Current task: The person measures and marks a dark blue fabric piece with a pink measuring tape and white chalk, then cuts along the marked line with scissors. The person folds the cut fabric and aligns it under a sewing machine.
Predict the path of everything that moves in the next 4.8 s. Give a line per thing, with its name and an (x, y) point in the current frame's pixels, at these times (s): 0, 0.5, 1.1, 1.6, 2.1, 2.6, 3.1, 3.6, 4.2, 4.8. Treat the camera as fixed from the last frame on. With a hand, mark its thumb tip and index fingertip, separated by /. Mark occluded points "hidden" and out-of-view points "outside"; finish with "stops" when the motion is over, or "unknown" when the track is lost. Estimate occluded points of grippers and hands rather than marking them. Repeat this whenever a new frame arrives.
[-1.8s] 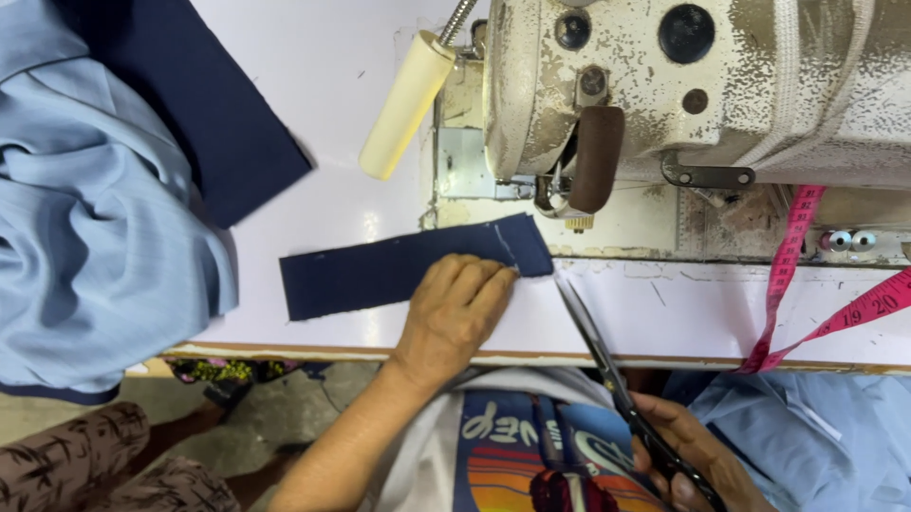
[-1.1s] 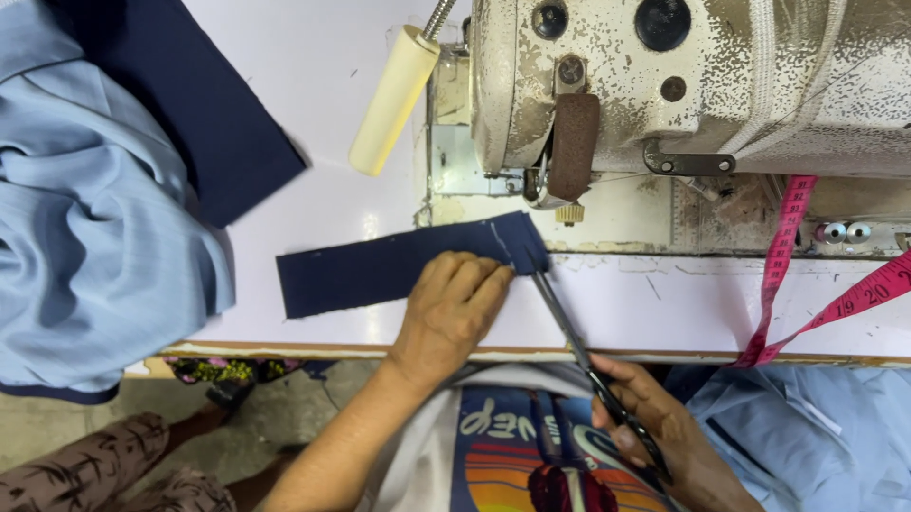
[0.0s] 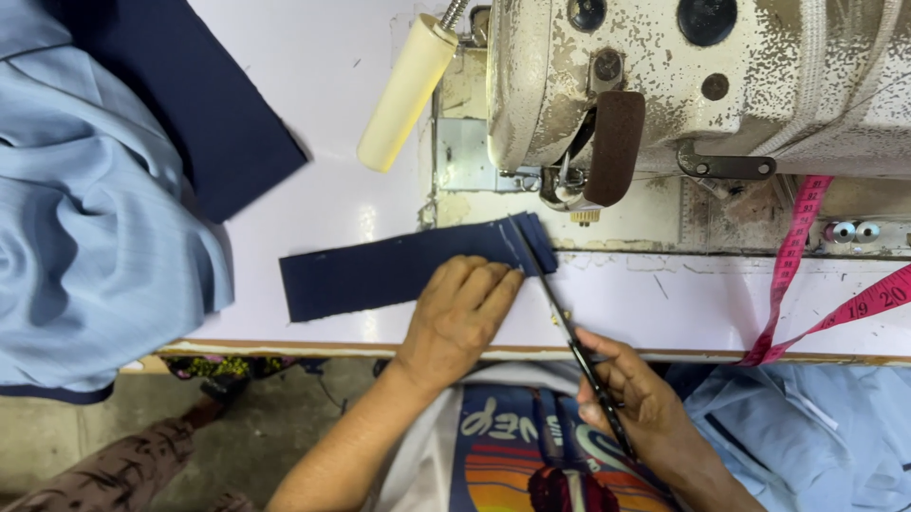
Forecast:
black tailor's scissors: (576, 348) (577, 345) (573, 334) (570, 326) (676, 328) (607, 371) (591, 365) (585, 362) (584, 361) (577, 340)
left hand: (508, 280)/(515, 269) (510, 280)/(517, 269) (510, 281)/(517, 268) (512, 284)/(519, 270) (514, 284)/(519, 271) (524, 285)/(521, 272) (519, 276)/(513, 257) (519, 271)/(511, 245) stops
right hand: (579, 410)/(579, 335) (581, 408)/(581, 336) (576, 392)/(576, 324) (569, 381)/(569, 317) (675, 390)/(688, 324) (645, 442)/(611, 385) (603, 431)/(596, 360) (603, 432)/(591, 363) (596, 435)/(591, 362) (606, 375)/(580, 339)

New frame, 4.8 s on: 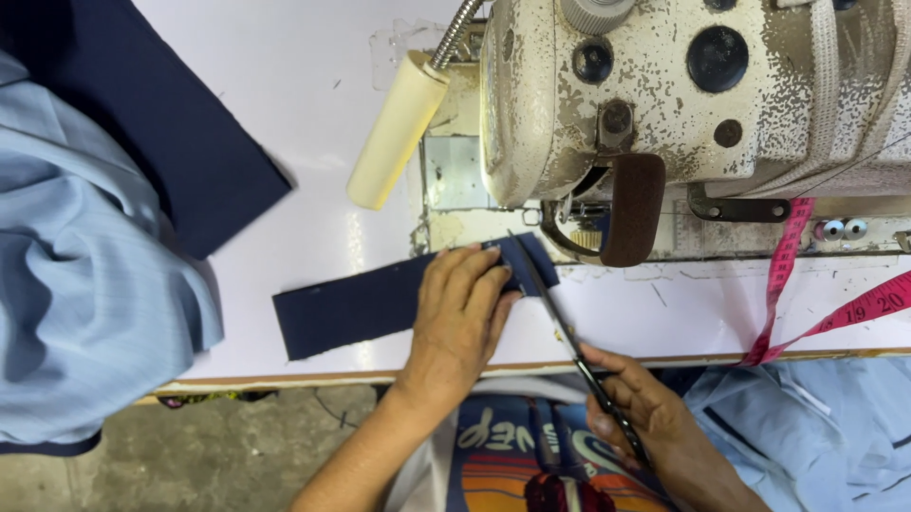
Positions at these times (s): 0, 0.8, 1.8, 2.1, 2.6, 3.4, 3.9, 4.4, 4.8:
black tailor's scissors: (576, 351) (684, 304) (699, 249) stops
narrow navy fabric strip: (403, 297) (402, 298) (399, 296) (400, 295) (406, 290) (414, 282) (419, 275) (421, 268) (421, 268)
wide navy fabric piece: (177, 121) (177, 121) (177, 121) (177, 121) (177, 121) (177, 121) (177, 121) (141, 89) (54, 148)
left hand: (517, 292)/(504, 267) (518, 292)/(512, 268) (532, 300)/(528, 278) (532, 300)/(528, 278) (509, 312)/(508, 274) (407, 306)/(329, 245) (375, 316)/(332, 267) (235, 195)/(220, 144) outside
right hand: (609, 387)/(580, 351) (664, 350)/(695, 274) (551, 297)/(549, 286) (552, 298)/(550, 287) (542, 305)/(532, 281) (482, 327)/(473, 268) stops

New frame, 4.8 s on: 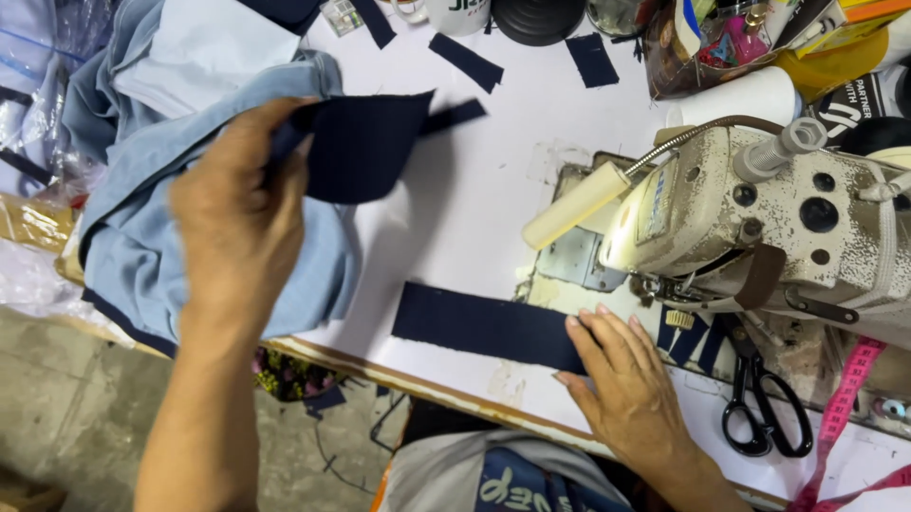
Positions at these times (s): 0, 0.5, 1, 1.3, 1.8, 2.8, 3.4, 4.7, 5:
wide navy fabric piece: (356, 145) (446, 417) (530, 370) (533, 369) (534, 368) (532, 376) (528, 377) (545, 388) (536, 397)
left hand: (301, 141)/(304, 100) (385, 341)/(393, 313) (450, 326)/(451, 281) (444, 335)/(445, 298) (443, 334)/(444, 304) (445, 333)/(444, 306) (450, 330)/(449, 313) (461, 401)/(461, 386) (441, 413)/(452, 398)
right hand: (563, 375)/(571, 325) (540, 455)/(555, 450) (636, 389)/(634, 368) (638, 388)/(659, 332) (641, 376)/(640, 351) (639, 388)/(635, 375) (630, 420)/(626, 421) (607, 360)/(597, 340) (599, 364)/(597, 353)

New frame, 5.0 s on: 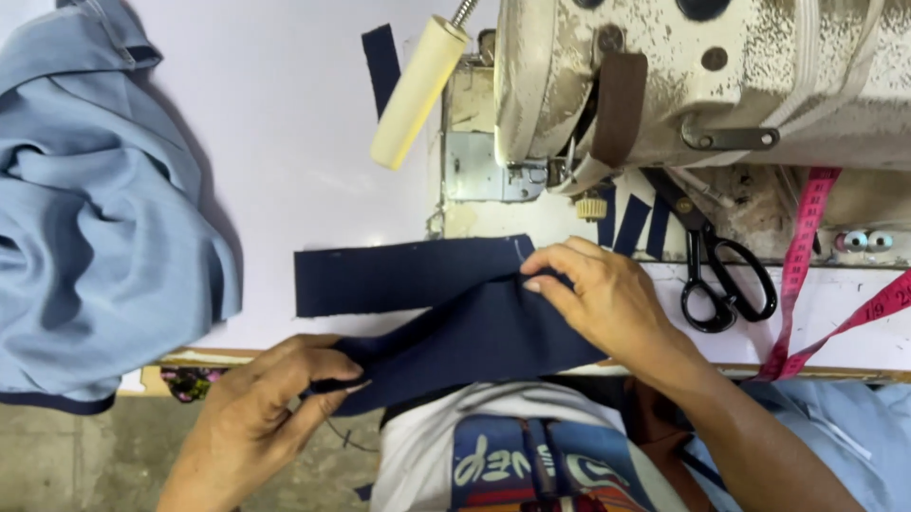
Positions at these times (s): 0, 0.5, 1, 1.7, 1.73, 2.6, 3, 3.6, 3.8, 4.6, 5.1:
wide navy fabric piece: (470, 338) (462, 340) (459, 340) (419, 211) (422, 209) (425, 210) stops
left hand: (347, 393)/(356, 372) (353, 316)/(352, 301) (354, 316)/(356, 301) (266, 251)/(265, 261) (277, 247)/(278, 255) (313, 277)/(297, 234) (304, 249)/(289, 221) (321, 219)/(280, 202) (319, 218)/(279, 204) (320, 213)/(283, 206) (497, 266)/(496, 252)
right hand: (532, 283)/(528, 272) (539, 307)/(542, 301) (557, 317)/(556, 302) (550, 262)/(538, 258) (541, 261)/(530, 259) (528, 254)/(511, 254) (543, 262)/(537, 254) (548, 262)/(545, 266) (551, 258)/(544, 261) (544, 251)/(532, 249) (547, 262)/(535, 259)

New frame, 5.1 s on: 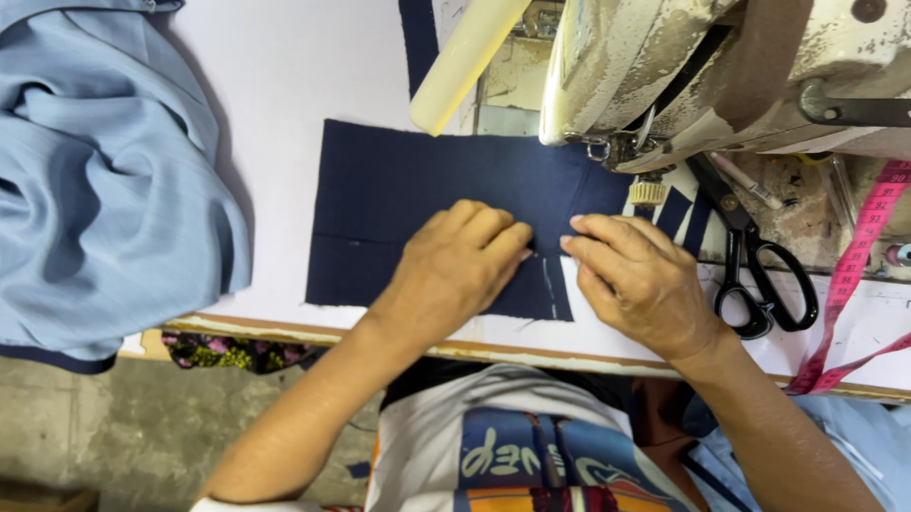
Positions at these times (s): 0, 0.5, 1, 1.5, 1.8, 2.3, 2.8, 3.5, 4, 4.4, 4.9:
left hand: (526, 250)/(525, 235) (548, 249)/(540, 244) (555, 251)/(545, 245) (556, 255)/(544, 247) (555, 253)/(544, 242) (552, 235)/(538, 231) (544, 246)/(536, 240) (547, 244)/(537, 238) (545, 233)/(534, 230) (500, 243)/(499, 232) (339, 219)/(347, 213)
right hand: (577, 251)/(565, 246) (580, 255)/(568, 248) (582, 254)/(570, 245) (570, 241)/(563, 222) (568, 243)/(564, 230) (560, 238)/(559, 225) (578, 237)/(562, 231) (566, 244)/(558, 226) (563, 234)/(558, 223) (561, 238)/(550, 233) (562, 236)/(552, 238)

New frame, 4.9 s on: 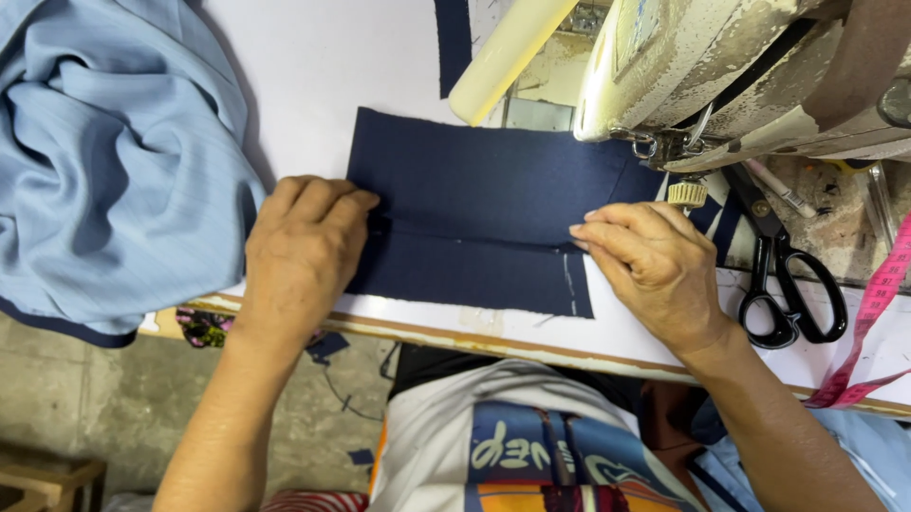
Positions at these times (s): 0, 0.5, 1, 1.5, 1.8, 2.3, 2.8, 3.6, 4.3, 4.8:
left hand: (365, 206)/(373, 201) (353, 187)/(337, 171) (341, 188)/(310, 160) (351, 194)/(320, 171) (352, 193)/(321, 172) (353, 189)/(333, 182) (480, 293)/(480, 212) (484, 284)/(481, 211) (538, 272)/(546, 229) (550, 257)/(560, 231)
right hand: (588, 235)/(578, 236) (588, 234)/(578, 233) (580, 228)/(572, 233) (590, 228)/(570, 231) (599, 231)/(572, 232) (601, 223)/(572, 222) (617, 229)/(573, 221) (573, 247)/(572, 223) (573, 248)/(574, 219) (606, 235)/(588, 219)

